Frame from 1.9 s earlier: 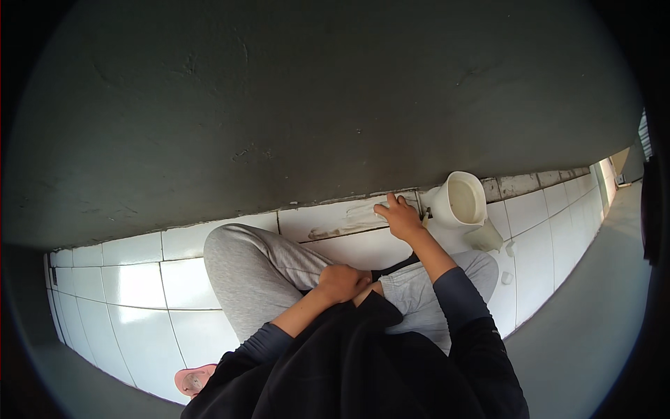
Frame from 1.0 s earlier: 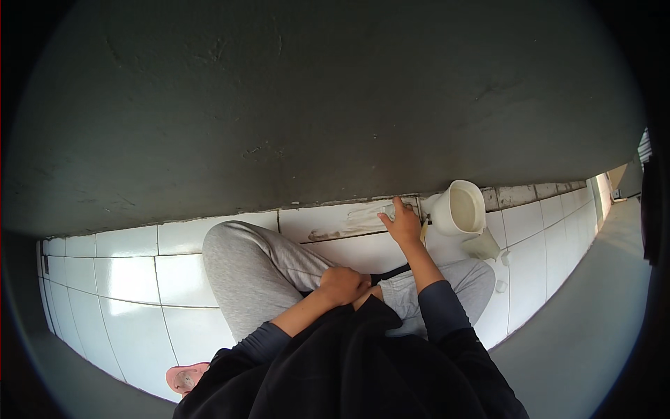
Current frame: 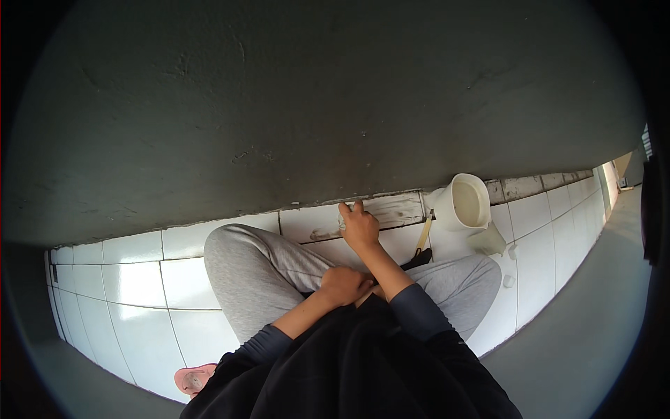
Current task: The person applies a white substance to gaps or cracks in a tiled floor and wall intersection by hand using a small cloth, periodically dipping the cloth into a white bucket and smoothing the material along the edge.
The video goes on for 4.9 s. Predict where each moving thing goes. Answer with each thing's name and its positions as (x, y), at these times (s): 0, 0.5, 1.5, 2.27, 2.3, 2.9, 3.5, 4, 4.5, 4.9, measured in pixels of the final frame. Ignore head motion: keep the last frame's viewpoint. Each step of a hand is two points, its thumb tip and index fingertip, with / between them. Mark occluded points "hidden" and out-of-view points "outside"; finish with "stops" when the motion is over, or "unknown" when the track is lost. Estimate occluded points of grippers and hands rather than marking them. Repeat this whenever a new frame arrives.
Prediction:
small crumpled grey-white cloth: (347, 215) (355, 214) (416, 205) (353, 217) (348, 218) (339, 214) (362, 205) (402, 203) (399, 202) (391, 198)
right hand: (349, 220)/(353, 204) (351, 219)/(359, 205) (404, 207)/(413, 194) (350, 228)/(350, 210) (350, 226)/(351, 209) (341, 217)/(351, 202) (356, 212)/(372, 196) (394, 209)/(410, 193) (387, 207)/(406, 195) (378, 203)/(400, 195)

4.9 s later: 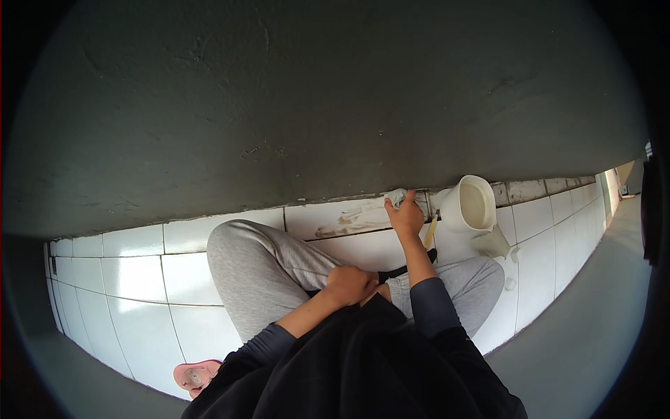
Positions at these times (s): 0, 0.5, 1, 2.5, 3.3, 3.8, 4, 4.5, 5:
small crumpled grey-white cloth: (397, 197) (398, 196) (398, 197) (401, 196) (364, 199) (360, 201) (402, 197) (398, 196) (392, 196)
right hand: (384, 201)/(406, 195) (387, 200)/(409, 194) (384, 203)/(405, 196) (387, 201)/(408, 196) (359, 204)/(382, 194) (356, 206)/(378, 197) (389, 201)/(412, 195) (386, 201)/(409, 196) (379, 202)/(402, 194)

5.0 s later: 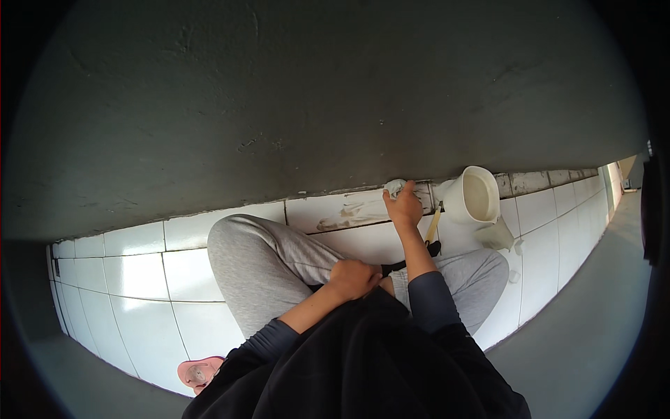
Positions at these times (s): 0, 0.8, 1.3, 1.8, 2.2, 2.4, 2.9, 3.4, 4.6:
small crumpled grey-white cloth: (395, 188) (378, 192) (396, 187) (410, 186) (427, 183) (392, 189) (412, 187) (416, 185) (400, 187)
right hand: (381, 194)/(404, 186) (375, 196)/(396, 186) (389, 193)/(410, 184) (401, 191)/(421, 183) (417, 188)/(436, 183) (388, 196)/(410, 183) (407, 192)/(427, 183) (408, 193)/(427, 183) (395, 194)/(416, 182)

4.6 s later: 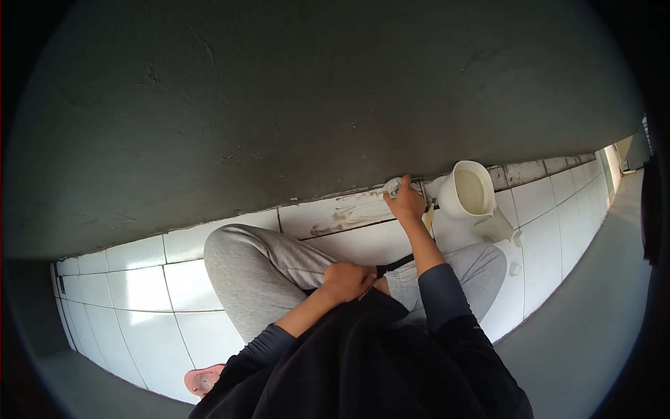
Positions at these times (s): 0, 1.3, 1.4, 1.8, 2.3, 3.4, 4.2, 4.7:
small crumpled grey-white cloth: (394, 188) (406, 184) (380, 189) (421, 183) (421, 182) (420, 183) (390, 187) (407, 183)
right hand: (389, 194)/(408, 181) (395, 190)/(415, 180) (372, 197)/(392, 184) (410, 188)/(428, 182) (410, 187)/(429, 180) (408, 188)/(429, 180) (383, 194)/(403, 182) (396, 189)/(417, 181)

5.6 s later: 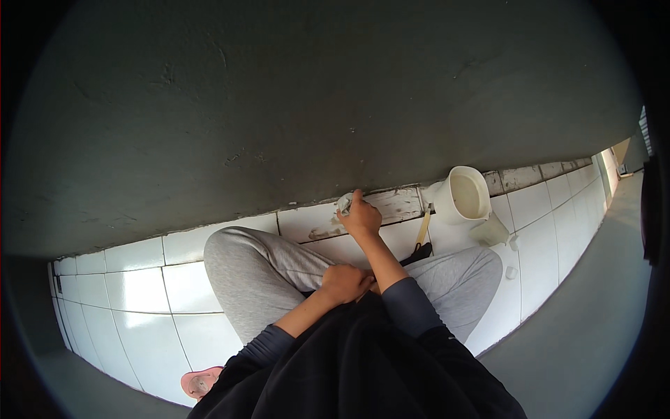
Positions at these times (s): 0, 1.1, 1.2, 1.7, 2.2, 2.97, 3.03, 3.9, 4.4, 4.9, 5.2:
small crumpled grey-white cloth: (347, 203) (350, 200) (344, 202) (375, 203) (390, 208) (367, 220) (385, 215) (409, 211) (414, 210) (402, 213) (357, 218)
right hand: (344, 212)/(363, 193) (346, 211)/(367, 195) (341, 212)/(360, 196) (373, 211)/(391, 196) (383, 216)/(401, 204) (361, 228)/(380, 214) (379, 221)/(398, 211) (400, 216)/(418, 209) (405, 213)/(424, 208) (391, 218)/(409, 209) (356, 224)/(373, 211)

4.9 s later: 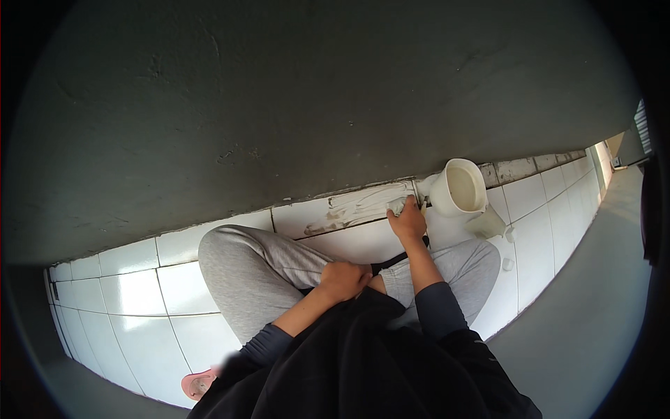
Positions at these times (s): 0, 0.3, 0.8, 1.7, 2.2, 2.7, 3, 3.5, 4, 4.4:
small crumpled grey-white cloth: (397, 206) (352, 213) (373, 196) (362, 191) (352, 194) (343, 196) (397, 185) (363, 191) (335, 199) (373, 189)
right hand: (385, 212)/(404, 203) (350, 219)/(368, 205) (365, 203)/(385, 190) (355, 198)/(377, 186) (348, 201)/(370, 188) (338, 204)/(360, 190) (386, 191)/(407, 184) (354, 199)/(376, 190) (332, 208)/(355, 192) (365, 197)/(388, 187)

